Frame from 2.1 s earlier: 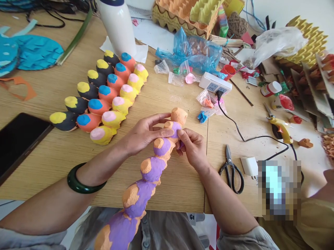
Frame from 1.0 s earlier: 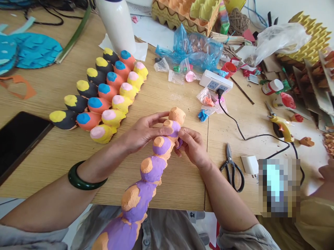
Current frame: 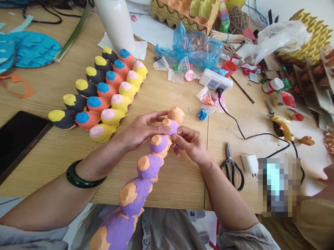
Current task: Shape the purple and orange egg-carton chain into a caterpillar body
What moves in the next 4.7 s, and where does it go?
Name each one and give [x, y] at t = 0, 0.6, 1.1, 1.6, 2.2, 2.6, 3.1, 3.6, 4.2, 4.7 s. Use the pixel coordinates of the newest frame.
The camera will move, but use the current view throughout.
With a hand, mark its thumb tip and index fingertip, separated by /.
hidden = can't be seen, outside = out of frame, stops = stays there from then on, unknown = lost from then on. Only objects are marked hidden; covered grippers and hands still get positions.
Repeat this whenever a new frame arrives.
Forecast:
purple and orange egg-carton chain: [147, 172] [151, 172] [147, 168] [145, 164] [141, 159] [140, 160] [153, 158] [152, 160] [148, 164] [141, 167]
small lump of purple clay: [176, 146] [177, 144] [178, 142] [186, 124] [185, 127] [184, 128] [183, 126] [184, 127] [178, 131] [174, 134]
right hand: [170, 135]/[174, 141] [168, 134]/[174, 140] [173, 132]/[175, 140] [183, 125]/[184, 121] [176, 135]/[164, 124] [186, 127]/[180, 121] [180, 124]/[178, 123] [180, 125]/[178, 125] [173, 132]/[170, 129] [170, 136]/[165, 132]

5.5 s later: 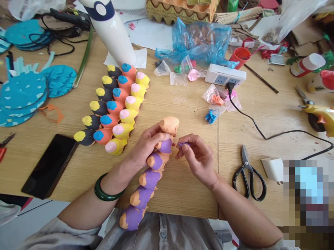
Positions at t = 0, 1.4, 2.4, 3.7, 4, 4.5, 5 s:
purple and orange egg-carton chain: [149, 181] [154, 182] [154, 183] [160, 177] [160, 170] [159, 163] [158, 160]
small lump of purple clay: [182, 145] [182, 147] hidden hidden hidden [198, 131] [185, 135]
left hand: [174, 133]/[172, 137] [177, 131]/[178, 136] [178, 138]/[180, 135] [176, 132]/[181, 127] [178, 137]/[182, 139] [172, 129]/[173, 129] [166, 129]/[171, 126]
right hand: [181, 144]/[179, 145] [179, 138]/[180, 151] [179, 145]/[178, 148] [184, 138]/[182, 142] [191, 133]/[189, 138] [197, 123]/[196, 127] [187, 131]/[185, 136]

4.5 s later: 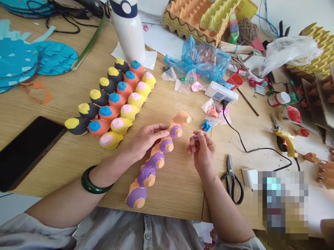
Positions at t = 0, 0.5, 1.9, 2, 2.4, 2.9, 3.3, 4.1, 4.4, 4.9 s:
small lump of purple clay: [196, 137] [185, 138] [181, 141] [179, 141] [179, 145] [178, 143] [178, 142] [186, 140] [187, 147] [186, 145]
left hand: [174, 132]/[173, 131] [167, 130]/[172, 128] [178, 142]/[184, 136] [178, 143]/[183, 139] [181, 146]/[183, 139] [178, 143]/[183, 141] [176, 142]/[177, 144] [170, 136]/[171, 119] [172, 135]/[171, 118] [172, 134]/[180, 133]
right hand: [197, 130]/[194, 133] [188, 136]/[183, 140] [184, 140]/[180, 143] [183, 140]/[179, 143] [182, 142]/[178, 147] [182, 141]/[177, 149] [180, 140]/[177, 143] [180, 139]/[181, 134] [184, 136]/[181, 132] [187, 134]/[183, 139]

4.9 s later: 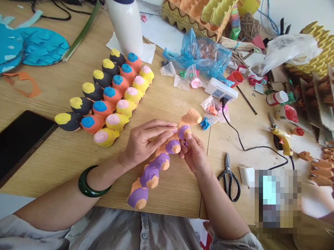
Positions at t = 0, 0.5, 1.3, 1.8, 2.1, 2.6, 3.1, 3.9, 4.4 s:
purple and orange egg-carton chain: [160, 162] [160, 165] [159, 166] [159, 165] [159, 167] [157, 169] [158, 170] [164, 176] [162, 174]
left hand: [171, 131]/[179, 130] [172, 134]/[179, 131] [173, 134]/[179, 133] [175, 134]/[177, 125] [174, 131]/[177, 127] [177, 133]/[179, 138] [177, 130]/[176, 143] [178, 142]/[174, 140] [176, 143]/[175, 139]
right hand: [186, 132]/[182, 137] [184, 134]/[181, 139] [183, 134]/[179, 139] [183, 134]/[179, 139] [183, 134]/[178, 139] [180, 136]/[175, 140] [181, 136]/[176, 141] stops

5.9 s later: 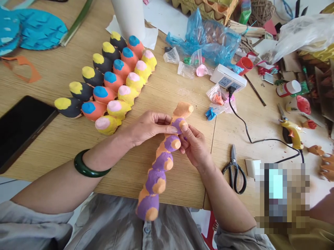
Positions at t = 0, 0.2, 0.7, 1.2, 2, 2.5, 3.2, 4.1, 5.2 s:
purple and orange egg-carton chain: [162, 163] [165, 166] [168, 167] [166, 166] [173, 168] [163, 165] [171, 169] [172, 169] [171, 161]
left hand: [183, 131]/[180, 130] [182, 131]/[181, 128] [180, 132]/[179, 129] [182, 132]/[179, 131] [181, 129]/[181, 133] [181, 135]/[178, 132] [183, 130]/[178, 132] [178, 129]/[178, 132] [179, 124]/[174, 130]
right hand: [181, 123]/[178, 132] [183, 122]/[180, 133] [182, 121]/[180, 133] [181, 122]/[178, 132] [186, 119]/[182, 133] [179, 124]/[179, 133] [184, 121]/[179, 134] [185, 121]/[180, 133] [195, 130]/[200, 120]

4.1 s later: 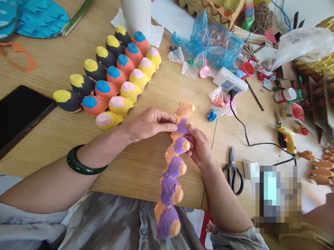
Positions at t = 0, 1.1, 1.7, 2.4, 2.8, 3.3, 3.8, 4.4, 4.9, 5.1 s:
purple and orange egg-carton chain: [174, 169] [172, 160] [166, 157] stops
small lump of purple clay: hidden [200, 128] [198, 131] [190, 131] [188, 127] [187, 129] [186, 129] [186, 129] [193, 126] [193, 125]
left hand: [181, 129]/[181, 131] [183, 123]/[176, 129] [188, 129]/[187, 126] [186, 130]/[188, 131] [185, 126]/[187, 124] [185, 127]/[189, 126] [184, 128]/[189, 127] [184, 122]/[182, 126] [177, 111]/[174, 112] [175, 116]/[177, 105]
right hand: [189, 121]/[182, 133] [197, 131]/[202, 121] [202, 120]/[196, 114] [194, 124]/[183, 124] [189, 126]/[186, 128] [190, 125]/[185, 134] [190, 125]/[183, 135] [191, 124]/[185, 133] [191, 124]/[191, 123] [191, 123]/[190, 123]

